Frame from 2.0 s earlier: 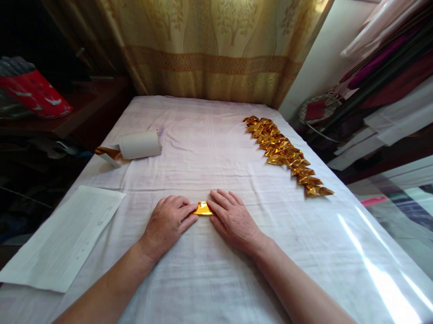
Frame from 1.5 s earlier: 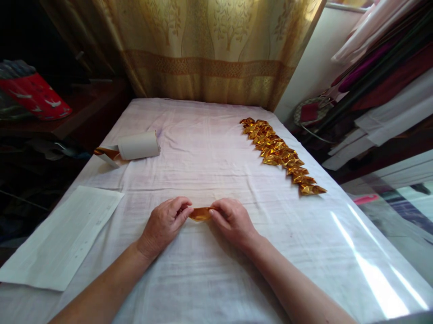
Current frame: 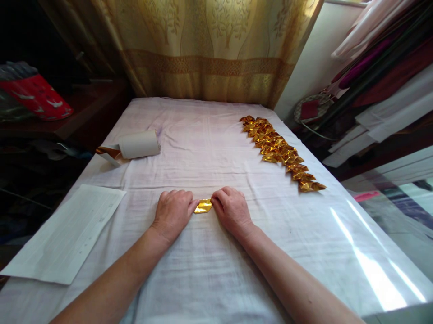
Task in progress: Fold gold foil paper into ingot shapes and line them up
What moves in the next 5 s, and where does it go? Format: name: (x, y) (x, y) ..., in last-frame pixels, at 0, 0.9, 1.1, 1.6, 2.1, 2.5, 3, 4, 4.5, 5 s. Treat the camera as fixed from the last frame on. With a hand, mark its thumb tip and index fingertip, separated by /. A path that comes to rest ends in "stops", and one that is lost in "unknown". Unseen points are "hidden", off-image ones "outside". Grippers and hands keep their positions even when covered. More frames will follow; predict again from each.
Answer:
gold foil ingot: (204, 206) (197, 201) (199, 200) (200, 199) (202, 198) (199, 200) (199, 202) (201, 202) (239, 174) (272, 166)
left hand: (197, 201)/(188, 207) (191, 206)/(188, 201) (190, 203)/(190, 199) (191, 204)/(191, 198) (189, 204)/(192, 200) (187, 202)/(187, 201) (185, 202)/(187, 204) (188, 201)/(190, 205) stops
right hand: (212, 198)/(213, 200) (211, 203)/(210, 204) (212, 201)/(211, 202) (213, 200)/(210, 199) (215, 199)/(210, 196) (213, 200)/(208, 200) (212, 201)/(207, 203) (214, 200)/(213, 201) (255, 174)/(252, 175) (287, 167)/(286, 172)

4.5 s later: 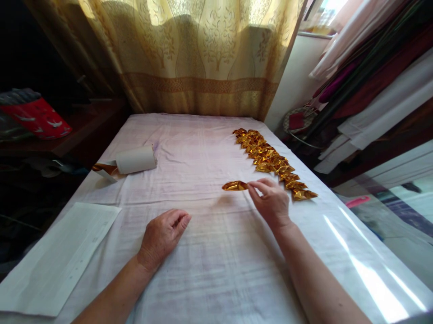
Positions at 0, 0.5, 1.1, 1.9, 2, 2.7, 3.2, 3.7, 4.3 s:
gold foil ingot: (235, 185) (266, 177) (263, 177) (206, 207) (209, 209) (209, 209) (208, 207) (211, 207) (235, 188)
left hand: (188, 217)/(188, 221) (187, 216)/(187, 222) (187, 217)/(186, 222) (205, 210)/(206, 204) (203, 208)/(207, 208) (197, 209)/(199, 210) (196, 205)/(196, 209) (199, 207)/(200, 211) (202, 206)/(199, 214)
right hand: (250, 185)/(247, 186) (280, 177)/(279, 181) (265, 179)/(264, 174) (213, 206)/(214, 208) (214, 206)/(214, 205) (220, 208)/(218, 212) (220, 209)/(220, 214) (221, 207)/(219, 212) (248, 185)/(246, 187)

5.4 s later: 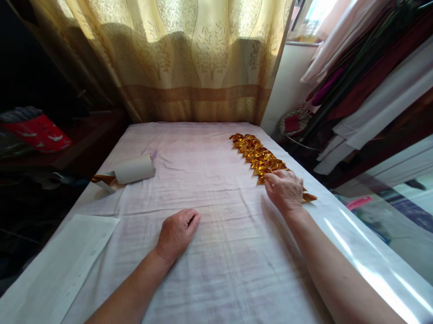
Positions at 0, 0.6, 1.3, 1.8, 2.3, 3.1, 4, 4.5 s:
gold foil sheet with white back: hidden (137, 166) (135, 167) (185, 200) (194, 217) (194, 217) (196, 216) (198, 224)
roll of white-backed foil sheets: (134, 170) (134, 170) (134, 170) (134, 170) (142, 169) (145, 148) (139, 171) (139, 171)
left hand: (197, 216)/(198, 223) (144, 172)/(129, 156) (133, 164)/(132, 160) (183, 203)/(182, 189) (159, 159)/(127, 144) (155, 155)/(141, 140) (176, 218)/(178, 200) (176, 236)/(188, 229)
right hand: (267, 178)/(266, 179) (233, 196)/(228, 196) (233, 196)/(228, 196) (233, 197)/(228, 196) (233, 197)/(228, 197) (233, 197)/(228, 197) (229, 217)/(215, 209) (216, 235)/(210, 233)

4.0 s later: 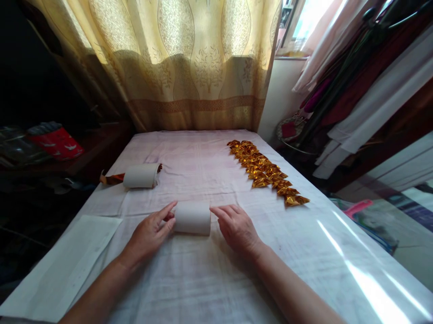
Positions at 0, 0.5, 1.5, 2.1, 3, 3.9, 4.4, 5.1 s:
gold foil sheet with white back: (192, 218) (194, 225) (197, 231) (198, 236) (198, 240) (198, 238) (199, 235) (199, 234)
left hand: (172, 219)/(175, 202) (172, 235)/(183, 229) (185, 227)/(186, 226) (187, 230)/(187, 225) (184, 227)/(186, 229) (184, 225)/(186, 226) (192, 236)/(188, 228) (191, 242)/(189, 229)
right hand: (221, 217)/(209, 210) (210, 235)/(204, 233) (208, 224)/(209, 219) (211, 225)/(211, 228) (208, 222)/(207, 228) (209, 221)/(206, 219) (204, 225)/(204, 226) (199, 242)/(203, 223)

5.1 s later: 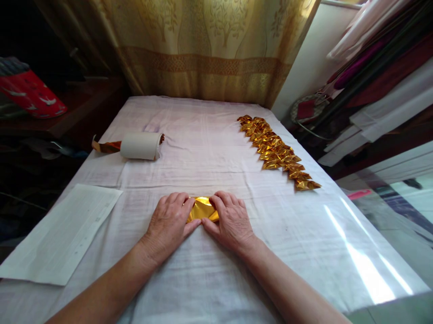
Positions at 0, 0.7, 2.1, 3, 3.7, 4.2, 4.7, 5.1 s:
left hand: (197, 218)/(195, 205) (207, 218)/(194, 205) (182, 220)/(190, 208) (199, 223)/(197, 223) (191, 215)/(189, 217) (190, 214)/(188, 217) (185, 213)/(185, 215) (185, 213)/(184, 214)
right hand: (204, 218)/(209, 200) (217, 218)/(211, 204) (218, 243)/(210, 219) (214, 216)/(214, 218) (215, 209)/(217, 211) (217, 210)/(218, 215) stops

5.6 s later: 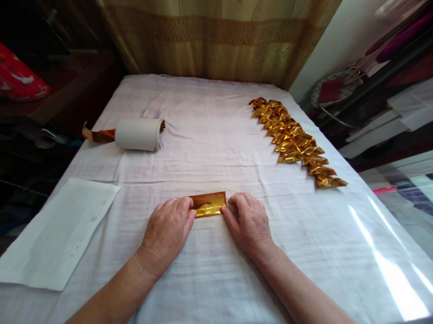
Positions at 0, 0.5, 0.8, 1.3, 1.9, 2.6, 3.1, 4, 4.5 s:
left hand: (191, 211)/(189, 212) (192, 211)/(192, 213) (192, 211)/(191, 213) (215, 229)/(218, 213) (186, 232)/(192, 217) (187, 233)/(195, 216) (196, 213)/(191, 216) (194, 214)/(191, 200) (186, 209)/(182, 187)
right hand: (225, 205)/(228, 206) (208, 210)/(222, 210) (222, 209)/(222, 209) (228, 208)/(223, 209) (228, 209)/(223, 210) (210, 240)/(205, 211) (230, 206)/(226, 194) stops

